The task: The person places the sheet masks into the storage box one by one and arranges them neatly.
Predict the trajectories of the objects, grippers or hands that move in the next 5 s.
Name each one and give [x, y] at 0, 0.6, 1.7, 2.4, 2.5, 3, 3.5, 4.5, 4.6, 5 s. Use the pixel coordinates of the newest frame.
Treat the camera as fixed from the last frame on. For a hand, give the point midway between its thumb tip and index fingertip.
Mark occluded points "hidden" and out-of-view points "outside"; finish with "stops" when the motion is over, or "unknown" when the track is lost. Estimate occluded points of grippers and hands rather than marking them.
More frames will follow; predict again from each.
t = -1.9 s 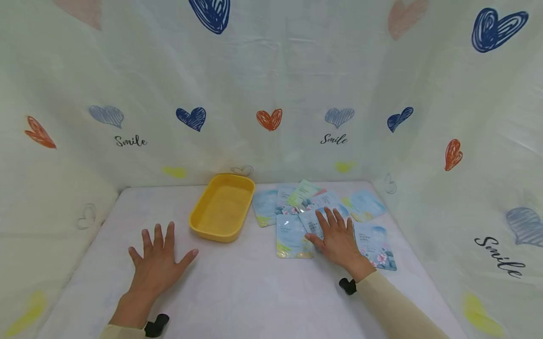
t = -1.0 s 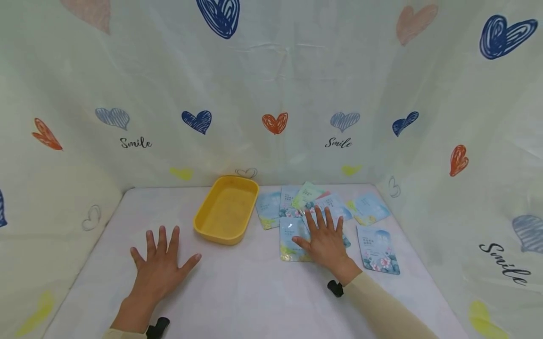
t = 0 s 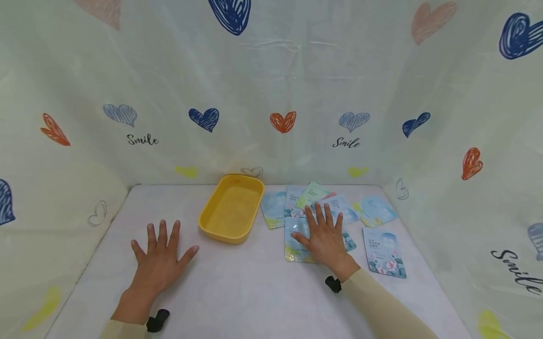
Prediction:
yellow plastic storage box: [232, 208] [232, 208] [230, 219] [238, 239] stops
left hand: [182, 239] [189, 217] [211, 228] [214, 250] stops
right hand: [298, 223] [278, 216] [251, 222] [261, 247] [261, 249] [262, 251] [312, 220] [322, 224] stops

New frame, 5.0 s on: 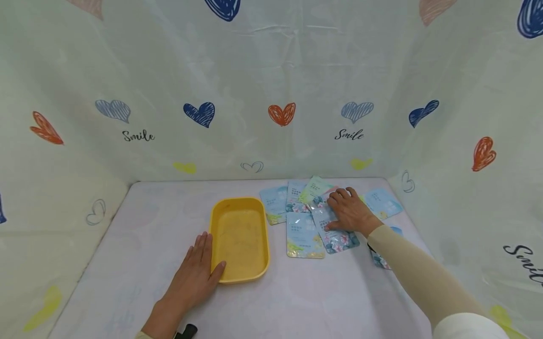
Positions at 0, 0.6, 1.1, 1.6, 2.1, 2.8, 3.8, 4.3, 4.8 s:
blue sheet mask with pink flowers: [334, 229] [336, 224] [333, 220] [327, 217] [320, 218] [312, 220] [293, 209] [257, 215] [238, 225]
right hand: [327, 218] [331, 212] [332, 204] [335, 202] [331, 207] [323, 213] [305, 201] [267, 203] [245, 211]

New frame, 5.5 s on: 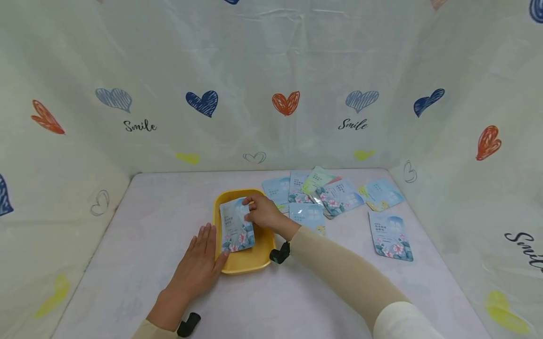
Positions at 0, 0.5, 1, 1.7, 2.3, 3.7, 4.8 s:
right hand: [239, 212] [241, 214] [249, 212] [264, 204] [300, 206] [307, 217] [311, 213]

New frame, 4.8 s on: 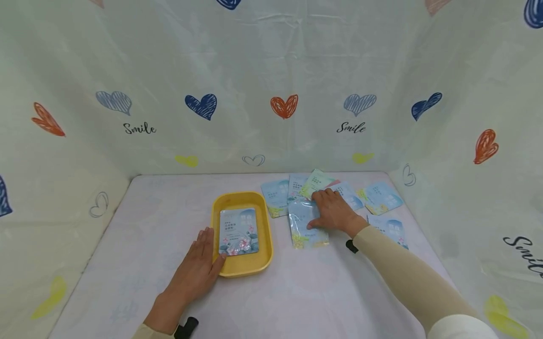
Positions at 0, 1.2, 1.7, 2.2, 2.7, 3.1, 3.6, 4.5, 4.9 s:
light blue sheet mask with yellow flowers: [308, 225] [308, 218] [306, 221] [309, 218] [308, 211] [305, 205] [283, 201] [241, 216] [235, 221]
right hand: [309, 215] [313, 208] [312, 212] [316, 209] [317, 203] [313, 196] [293, 189] [249, 203] [242, 208]

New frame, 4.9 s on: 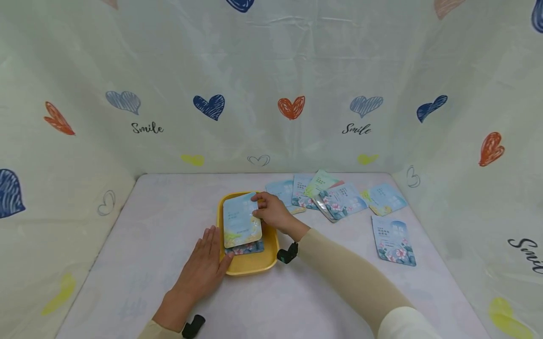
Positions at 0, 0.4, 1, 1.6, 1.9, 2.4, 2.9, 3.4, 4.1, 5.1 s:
blue sheet mask with pink flowers: [343, 202] [343, 202] [343, 202] [343, 202] [343, 202] [343, 202] [343, 202] [346, 203] [328, 213] [327, 218]
right hand: [248, 208] [244, 212] [248, 214] [257, 209] [265, 202] [295, 196] [322, 197] [317, 209] [311, 240] [321, 211]

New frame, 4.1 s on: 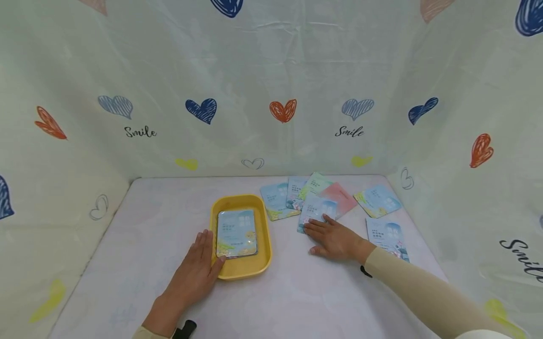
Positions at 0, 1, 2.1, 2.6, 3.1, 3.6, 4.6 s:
blue sheet mask with pink flowers: [317, 215] [317, 220] [314, 218] [317, 209] [316, 210] [308, 210] [305, 209]
right hand: [305, 242] [315, 214] [316, 211] [315, 198] [319, 196] [317, 202] [316, 197]

